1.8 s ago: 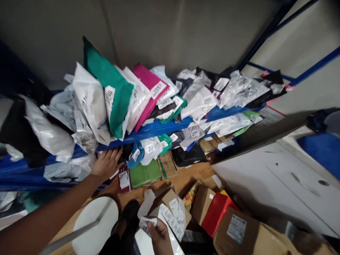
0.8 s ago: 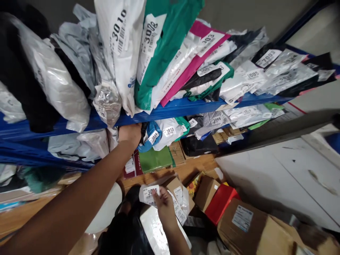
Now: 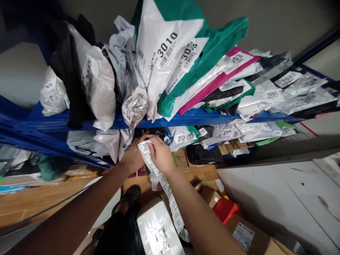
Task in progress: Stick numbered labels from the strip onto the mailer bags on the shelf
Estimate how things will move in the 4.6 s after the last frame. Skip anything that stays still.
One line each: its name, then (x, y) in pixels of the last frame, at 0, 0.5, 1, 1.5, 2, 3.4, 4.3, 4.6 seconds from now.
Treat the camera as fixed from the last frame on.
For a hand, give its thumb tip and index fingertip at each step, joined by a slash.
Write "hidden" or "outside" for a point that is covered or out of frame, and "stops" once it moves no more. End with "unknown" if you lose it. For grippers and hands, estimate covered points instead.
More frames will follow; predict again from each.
long strip of numbered labels: (166, 188) (166, 174) (158, 173) (158, 172) (155, 173) (155, 177) (155, 199) (154, 198)
white label 3015: (144, 146) (153, 140) (150, 141) (151, 140) (150, 138) (147, 159) (156, 135) (158, 131)
white label 3016: (160, 168) (158, 147) (157, 148) (157, 148) (157, 147) hidden hidden (157, 163)
left hand: (148, 150)/(151, 138) (141, 153)/(142, 141) (142, 152)/(143, 145) (142, 152)/(143, 145) (142, 149)/(145, 137) (151, 160)/(150, 167) (158, 151)/(160, 152) (155, 165)/(155, 175)
right hand: (150, 143)/(145, 141) (159, 138)/(156, 139) (158, 140)/(155, 139) (159, 139)/(155, 138) (160, 139)/(155, 135) (158, 163)/(159, 160) (164, 131)/(163, 132) (156, 130)/(165, 129)

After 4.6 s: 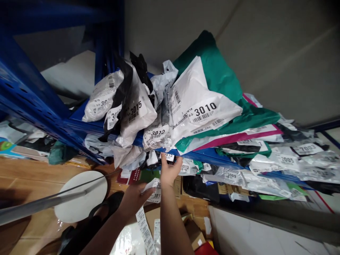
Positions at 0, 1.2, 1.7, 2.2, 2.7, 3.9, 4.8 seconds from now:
long strip of numbered labels: (142, 223) (149, 231) (152, 235) (152, 224) (153, 225) (154, 216) (152, 215)
white label 3016: (155, 184) (159, 200) (160, 200) (156, 174) hidden (161, 163) (160, 161)
white label 3017: hidden hidden (154, 212) hidden hidden (162, 172) (162, 173)
small black mailer bag: (171, 153) (166, 159) (166, 159) (168, 159) stops
crinkled black mailer bag: (152, 157) (152, 157) (150, 157) (154, 160) (159, 159) (163, 157) (163, 157)
left hand: (153, 187)/(149, 196) (146, 188)/(150, 180) (148, 165)/(146, 158) (140, 159)/(144, 156) (155, 163)/(162, 159) (160, 159)/(159, 159) (160, 158)/(160, 159)
right hand: (165, 153)/(172, 153) (159, 199)/(154, 196) (158, 202)/(156, 201) (160, 171)/(156, 169) (149, 192)/(146, 195) (165, 157)/(164, 165) (163, 165)/(163, 170)

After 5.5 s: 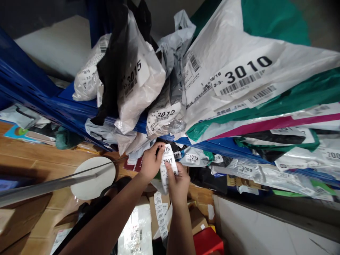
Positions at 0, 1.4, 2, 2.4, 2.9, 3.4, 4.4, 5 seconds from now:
long strip of numbered labels: (159, 205) (162, 203) (156, 210) (152, 211) (151, 210) (151, 205) (150, 208) (145, 199)
white label 3017: (168, 161) hidden hidden hidden hidden hidden (151, 178) (150, 160)
white label 3018: hidden hidden hidden hidden hidden hidden (151, 193) (149, 170)
crinkled black mailer bag: (173, 147) (165, 153) (165, 145) (163, 145) (161, 146) (158, 149) (158, 149) hidden
pale grey mailer bag: (139, 150) (139, 150) (147, 145) (141, 144) (141, 142) (142, 144) (141, 149) (148, 148)
left hand: (163, 147)/(166, 148) (158, 152)/(159, 144) (151, 154)/(149, 143) (143, 153)/(145, 144) (142, 152)/(145, 143) (147, 152)/(149, 144) (152, 181)/(147, 170) (146, 158)/(146, 162)
right hand: (167, 164)/(166, 164) (169, 165)/(168, 147) (163, 156)/(157, 142) (166, 162)/(161, 144) (167, 164)/(161, 144) (169, 169)/(155, 152) (157, 181)/(160, 172) (162, 152)/(156, 148)

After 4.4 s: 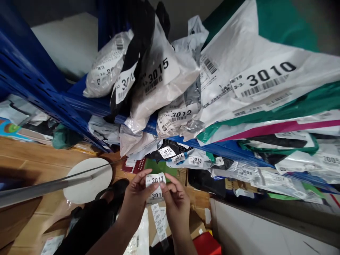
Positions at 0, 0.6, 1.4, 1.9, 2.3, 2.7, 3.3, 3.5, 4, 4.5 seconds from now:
long strip of numbered labels: (156, 211) (150, 202) (151, 195) (145, 205) (150, 195) (144, 199) (154, 194) (154, 194) (160, 193) (159, 190)
white label 3017: (156, 180) (154, 161) (158, 148) (161, 146) (159, 146) hidden hidden hidden hidden hidden
white label 3018: (156, 195) (153, 172) (158, 158) (154, 170) (155, 157) (154, 152) (160, 145) (157, 146) (161, 144) (161, 144)
pale grey mailer bag: (146, 149) (152, 149) (148, 149) (150, 150) (140, 154) hidden hidden hidden hidden hidden
left hand: (159, 182)/(152, 172) (150, 159)/(150, 163) (160, 145)/(162, 149) (156, 160)/(154, 167) (152, 151)/(154, 156) (158, 149)/(159, 148) (159, 142)/(160, 147) (161, 146)/(162, 145) (160, 141)/(163, 141) (160, 143)/(162, 142)
right hand: (163, 183)/(165, 174) (167, 153)/(161, 149) (164, 143)/(162, 146) (164, 143)/(167, 142) (167, 138)/(165, 142) (166, 145)/(166, 148) (161, 144)/(162, 143) (163, 142)/(162, 144) (164, 142)/(163, 143) (161, 142)/(165, 144)

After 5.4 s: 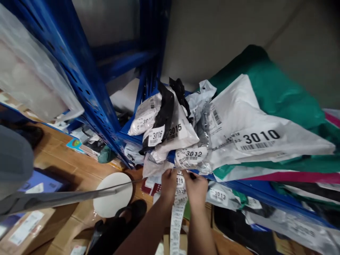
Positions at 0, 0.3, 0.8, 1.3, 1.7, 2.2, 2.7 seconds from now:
long strip of numbered labels: (177, 212) (174, 220) (177, 224) (174, 225) (167, 241) (163, 225) (167, 223)
left hand: (179, 169)/(179, 173) (182, 175)/(182, 177) (180, 170)/(180, 171) (180, 172)/(179, 176) (169, 191)/(169, 197) (167, 172)/(168, 175) (167, 166)/(169, 168)
right hand: (183, 166)/(183, 173) (185, 166)/(184, 175) (182, 167)/(183, 174) (185, 166)/(182, 171) (181, 166)/(182, 168) (169, 171)/(174, 168) (175, 168)/(173, 171)

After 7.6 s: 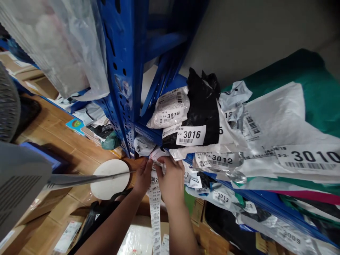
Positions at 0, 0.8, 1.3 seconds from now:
long strip of numbered labels: (156, 208) (160, 213) (147, 206)

